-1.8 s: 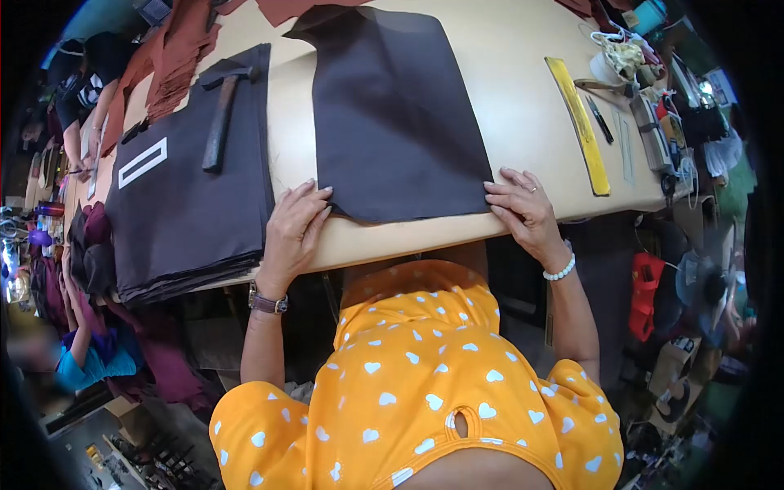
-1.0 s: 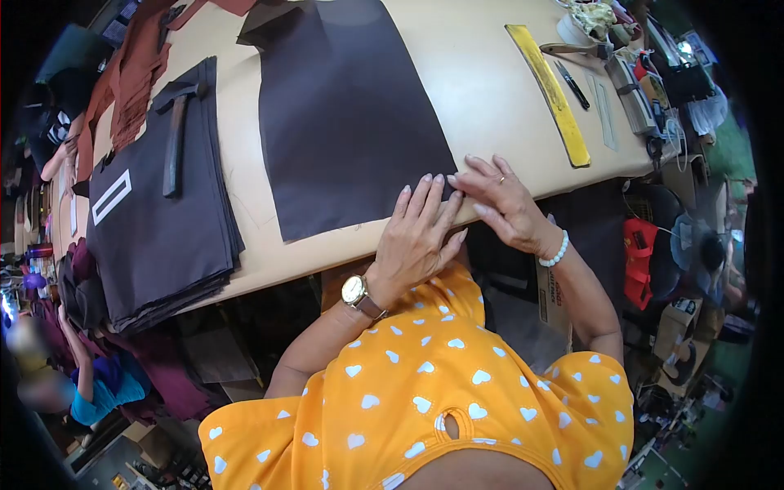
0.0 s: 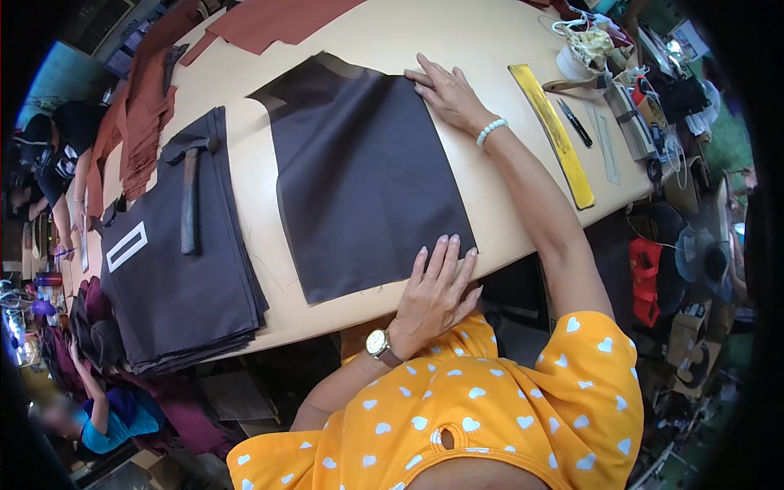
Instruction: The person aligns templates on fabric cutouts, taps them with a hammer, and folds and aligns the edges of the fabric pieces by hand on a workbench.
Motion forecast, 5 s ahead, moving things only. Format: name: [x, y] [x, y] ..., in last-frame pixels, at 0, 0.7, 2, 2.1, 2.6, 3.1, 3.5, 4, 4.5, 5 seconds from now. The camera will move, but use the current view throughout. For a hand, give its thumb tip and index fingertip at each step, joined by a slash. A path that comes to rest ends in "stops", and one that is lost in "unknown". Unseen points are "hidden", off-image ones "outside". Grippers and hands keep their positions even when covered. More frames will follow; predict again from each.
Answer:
dark brown fabric cutout: [365, 181] [382, 181] [382, 258] [382, 260] [383, 260] [382, 262] [384, 263] [383, 258] [381, 273] [379, 239]
black thread snips: [576, 122] [576, 122] [446, 175] [446, 177] [444, 177] [444, 178] [446, 179] [586, 131] [585, 152] [585, 152]
left hand: [475, 289]/[473, 251] [408, 84]/[406, 80] [428, 176]/[433, 178] [427, 175]/[432, 176] [430, 177]/[433, 177] [428, 177]/[433, 177] [429, 178]/[433, 177] [432, 181]/[435, 184] [404, 165]/[404, 145] [327, 249]/[319, 251]
right hand: [421, 86]/[419, 56] [466, 81]/[470, 59] [459, 182]/[447, 177] [458, 182]/[447, 179] [455, 184]/[445, 181] [454, 184]/[445, 181] [455, 184]/[445, 182] [582, 132]/[584, 130] [426, 190]/[451, 139] [413, 188]/[407, 146]

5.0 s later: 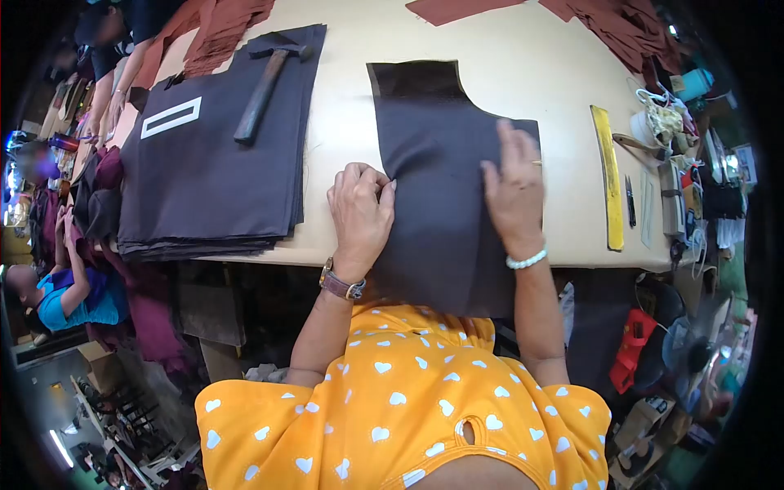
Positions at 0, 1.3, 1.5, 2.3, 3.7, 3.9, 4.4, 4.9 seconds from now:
dark brown fabric cutout: [443, 196] [439, 201] [447, 192] [467, 196] [478, 197] [475, 209] [467, 231] [467, 231]
flat yellow metal bar: [610, 176] [610, 176] [610, 176] [610, 176] [685, 152] [534, 117] [474, 199] [479, 195]
left hand: [392, 185]/[383, 184] [403, 171]/[397, 147] [362, 171]/[367, 144] [330, 191]/[317, 157] [441, 172]/[432, 137] [426, 162]/[417, 128] [393, 153]/[381, 127] [397, 219]/[381, 186]
right hand: [493, 163]/[506, 124] [443, 163]/[450, 143] [521, 171]/[531, 154] [601, 204]/[599, 181] [695, 222]/[706, 219] [685, 223]/[698, 201] [567, 169]/[575, 158] [565, 191]/[571, 178]

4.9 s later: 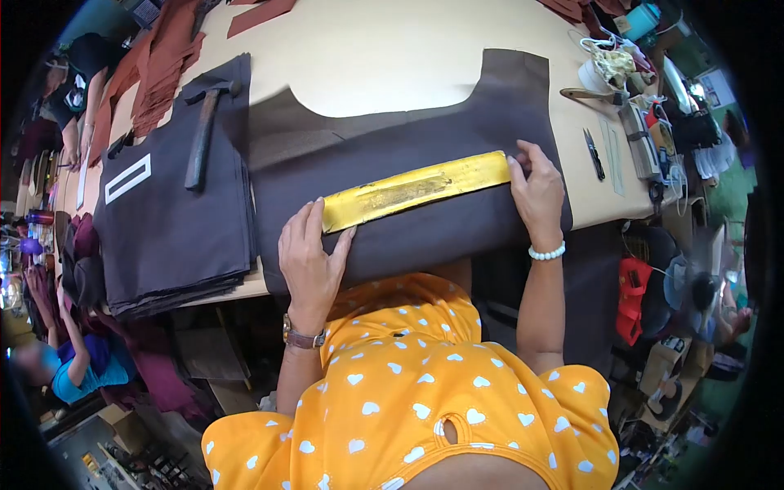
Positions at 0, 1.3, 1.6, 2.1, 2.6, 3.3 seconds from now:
dark brown fabric cutout: [410, 223] [403, 204] [403, 204] [412, 207] stops
flat yellow metal bar: [416, 189] [405, 138] stops
left hand: [345, 231]/[320, 203] [274, 164]/[252, 165] [264, 169]/[243, 170] [272, 190]/[269, 181] [324, 187]/[310, 165] [332, 188]/[322, 162]
right hand: [514, 161]/[519, 146] [536, 127]/[552, 127] [546, 132]/[563, 130] [553, 134]/[559, 130] [520, 147]/[520, 129] [508, 151]/[508, 130]

